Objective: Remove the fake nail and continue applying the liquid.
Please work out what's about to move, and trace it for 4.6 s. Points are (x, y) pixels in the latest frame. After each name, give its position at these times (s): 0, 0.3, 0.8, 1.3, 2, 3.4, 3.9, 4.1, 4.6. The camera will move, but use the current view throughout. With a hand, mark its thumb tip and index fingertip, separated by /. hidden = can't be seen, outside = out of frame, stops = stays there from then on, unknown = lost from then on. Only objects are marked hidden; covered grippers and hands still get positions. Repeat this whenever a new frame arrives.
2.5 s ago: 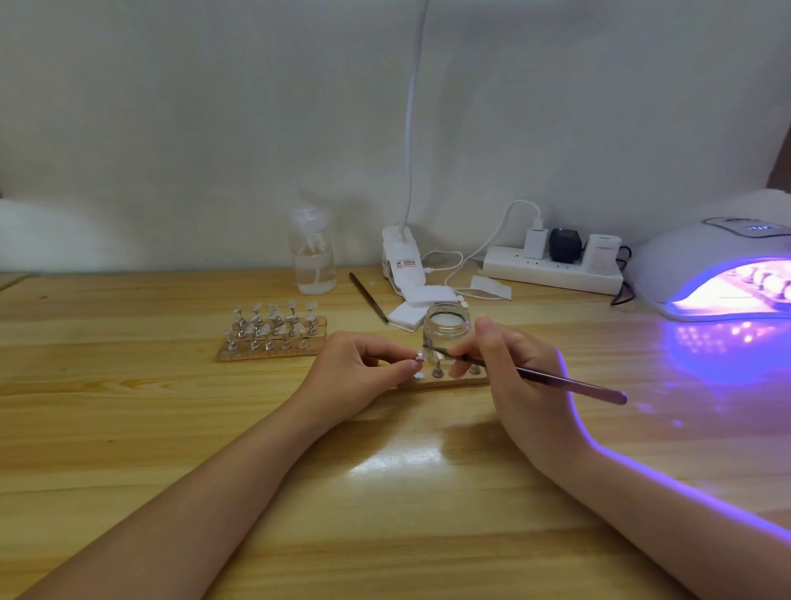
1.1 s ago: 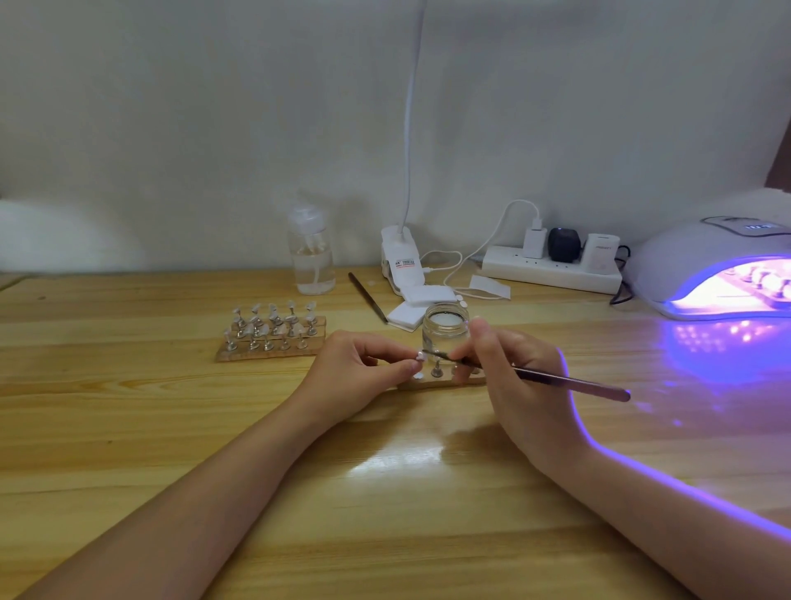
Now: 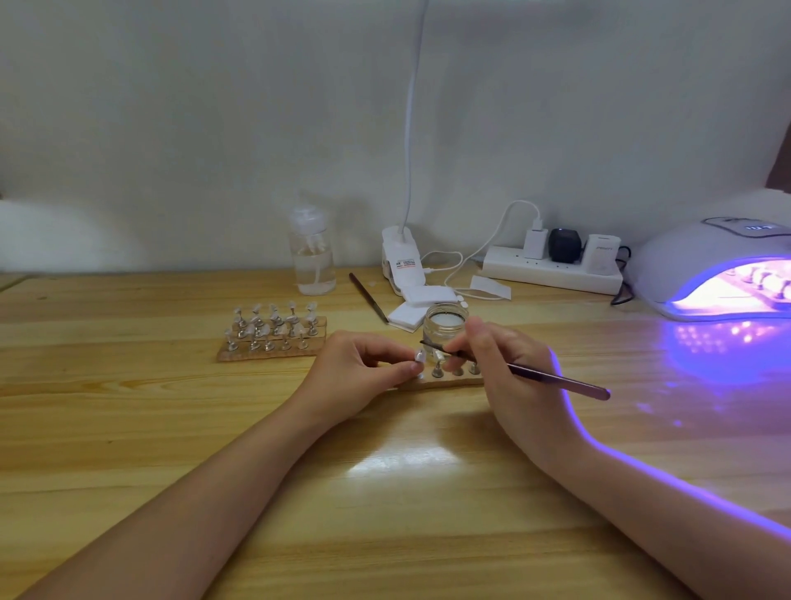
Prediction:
thin rose-brown nail brush: (515, 369) (529, 375) (527, 374) (522, 371) (515, 378) (530, 374) (529, 378) (517, 372) (521, 370)
right hand: (470, 319)/(440, 349) (474, 315)/(447, 364) (474, 319)/(446, 369) (474, 319)/(447, 349) (463, 327)/(438, 360) (474, 311)/(450, 359) (471, 317)/(446, 368) (463, 323)/(438, 356) (475, 317)/(444, 353)

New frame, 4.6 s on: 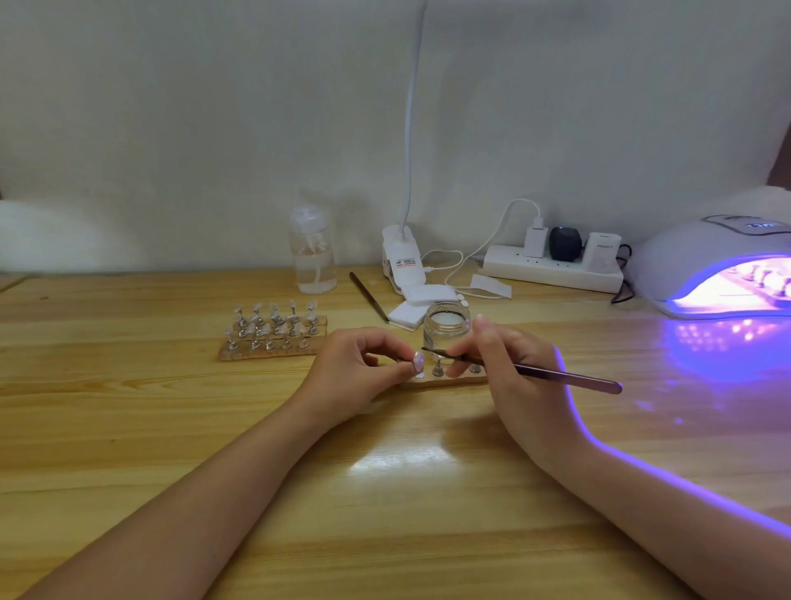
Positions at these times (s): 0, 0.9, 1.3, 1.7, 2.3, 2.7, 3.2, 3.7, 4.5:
left hand: (428, 363)/(422, 361) (424, 367)/(423, 362) (428, 364)/(420, 360) (426, 365)/(420, 363) (425, 363)/(426, 356) (421, 368)/(429, 351) (418, 367)/(428, 345) (418, 364)/(423, 342) (417, 362)/(428, 354)
right hand: (475, 316)/(444, 352) (464, 329)/(441, 367) (463, 326)/(436, 357) (481, 319)/(446, 355) (484, 316)/(452, 356) (471, 320)/(445, 354) (471, 326)/(441, 367) (477, 319)/(442, 357) (474, 315)/(450, 362)

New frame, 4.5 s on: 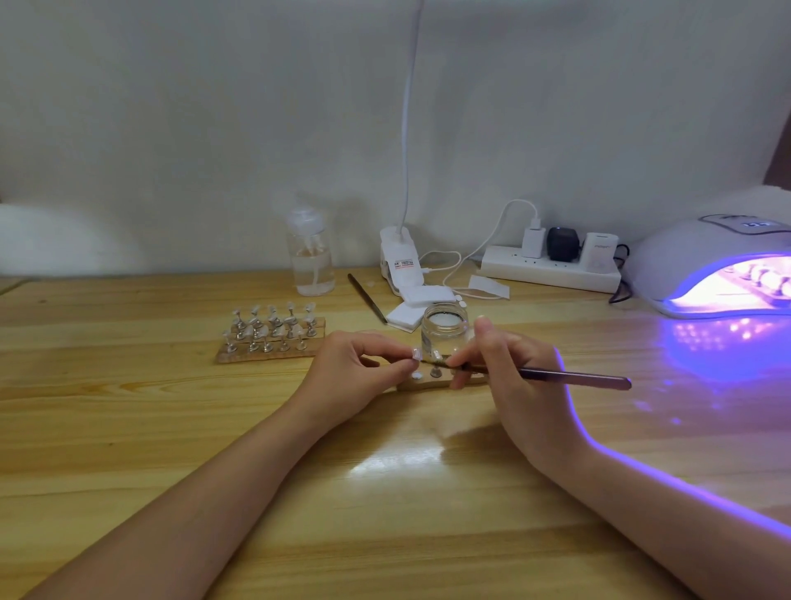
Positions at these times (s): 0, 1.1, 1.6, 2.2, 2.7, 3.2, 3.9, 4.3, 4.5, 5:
right hand: (471, 316)/(447, 363) (470, 327)/(441, 369) (463, 330)/(438, 367) (458, 330)/(439, 368) (462, 325)/(436, 356) (462, 324)/(439, 352) (464, 321)/(438, 350) (469, 322)/(444, 362) stops

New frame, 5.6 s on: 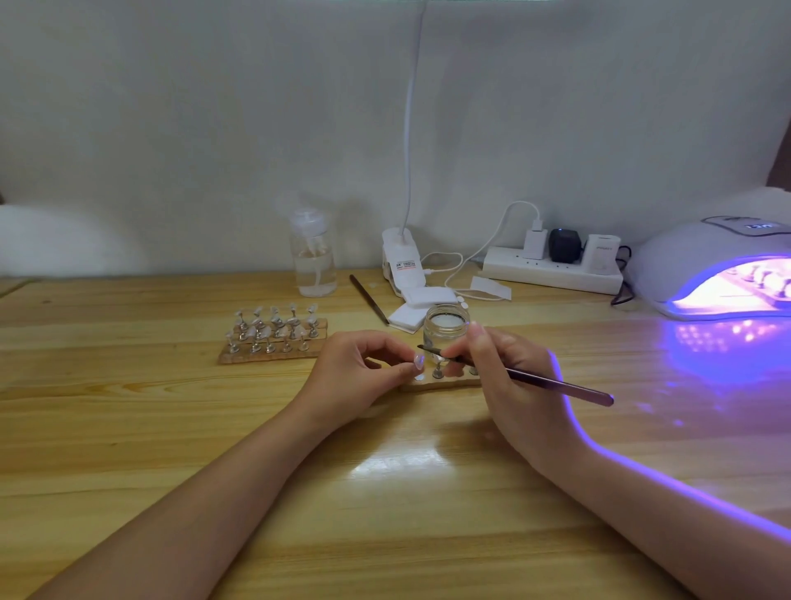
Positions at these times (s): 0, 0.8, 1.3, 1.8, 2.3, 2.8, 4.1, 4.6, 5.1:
left hand: (425, 366)/(424, 363) (422, 368)/(422, 363) (422, 368)/(419, 364) (423, 366)/(421, 363) (423, 368)/(423, 363) (424, 368)/(423, 365) (421, 365)/(423, 359) (419, 365)/(429, 348) (417, 364)/(423, 341)
right hand: (468, 322)/(441, 352) (460, 331)/(439, 368) (450, 329)/(436, 365) (454, 326)/(435, 357) (457, 329)/(438, 359) (464, 330)/(446, 370) (465, 333)/(441, 377) (461, 328)/(434, 354) (470, 318)/(445, 353)

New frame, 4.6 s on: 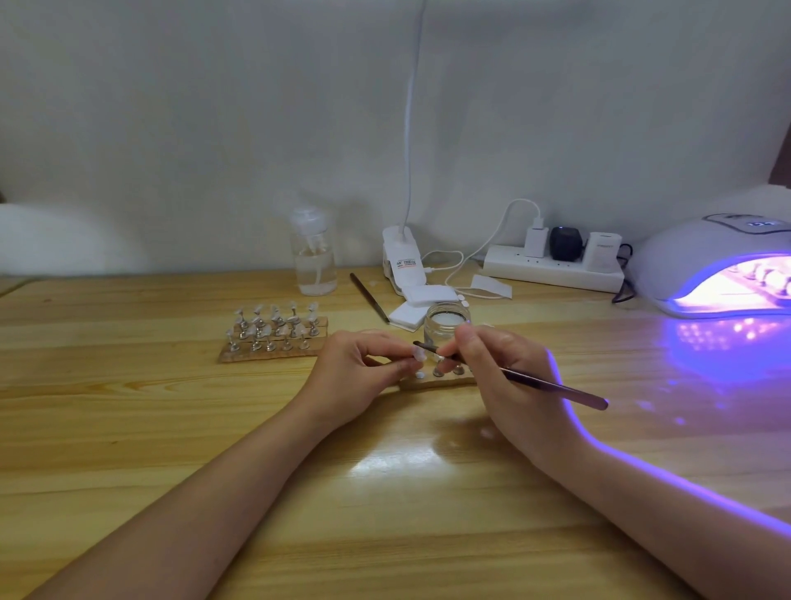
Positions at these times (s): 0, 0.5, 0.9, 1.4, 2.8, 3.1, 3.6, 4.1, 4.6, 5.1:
thin rose-brown nail brush: (510, 374) (519, 372) (525, 371) (513, 373) (543, 362) (543, 361) (542, 361) (544, 357) (562, 319) (496, 266)
left hand: (420, 364)/(430, 346) (417, 362)/(424, 340) (418, 363)/(427, 340) (419, 365)/(429, 345) (424, 363)/(420, 360) (431, 365)/(421, 360) (441, 376)/(429, 368) (430, 380)/(423, 353) (436, 371)/(429, 364) (434, 370)/(429, 364)
right hand: (462, 326)/(434, 353) (471, 316)/(445, 351) (473, 313)/(445, 366) (465, 323)/(437, 355) (500, 305)/(465, 348) (500, 305)/(464, 345) (497, 306)/(463, 348) (483, 309)/(468, 328) (521, 272)/(531, 319) (439, 269)/(473, 291)

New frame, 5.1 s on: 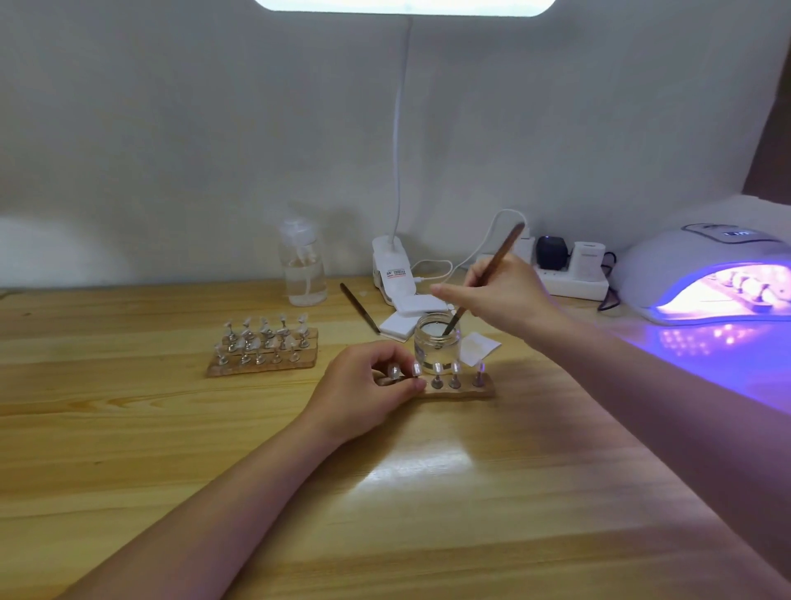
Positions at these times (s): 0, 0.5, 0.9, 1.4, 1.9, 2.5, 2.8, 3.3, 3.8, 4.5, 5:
thin rose-brown nail brush: (484, 277) (486, 269) (513, 267) (518, 270) (540, 289) (516, 370) (508, 372) (515, 369) (525, 371) (521, 373) (518, 379)
fake nail on small metal stand: (417, 372) (416, 372) (420, 373) (414, 357) (416, 346) (412, 348) stops
left hand: (425, 380)/(419, 375) (426, 381)/(418, 378) (424, 380)/(422, 379) (424, 364)/(422, 361) (416, 356)/(423, 346) (413, 355)/(424, 342) (412, 356)/(422, 341) (413, 356)/(421, 337) (415, 355)/(423, 335) (419, 358)/(428, 350) (416, 359)/(425, 348)
right hand: (428, 281)/(462, 302) (439, 267)/(467, 295) (466, 257)/(496, 287) (473, 257)/(500, 286) (499, 247)/(503, 290) (468, 317)/(445, 347) (463, 321)/(438, 349) (467, 315)/(442, 352) (487, 316)/(447, 354) (483, 321)/(444, 357) (476, 324)/(439, 368)

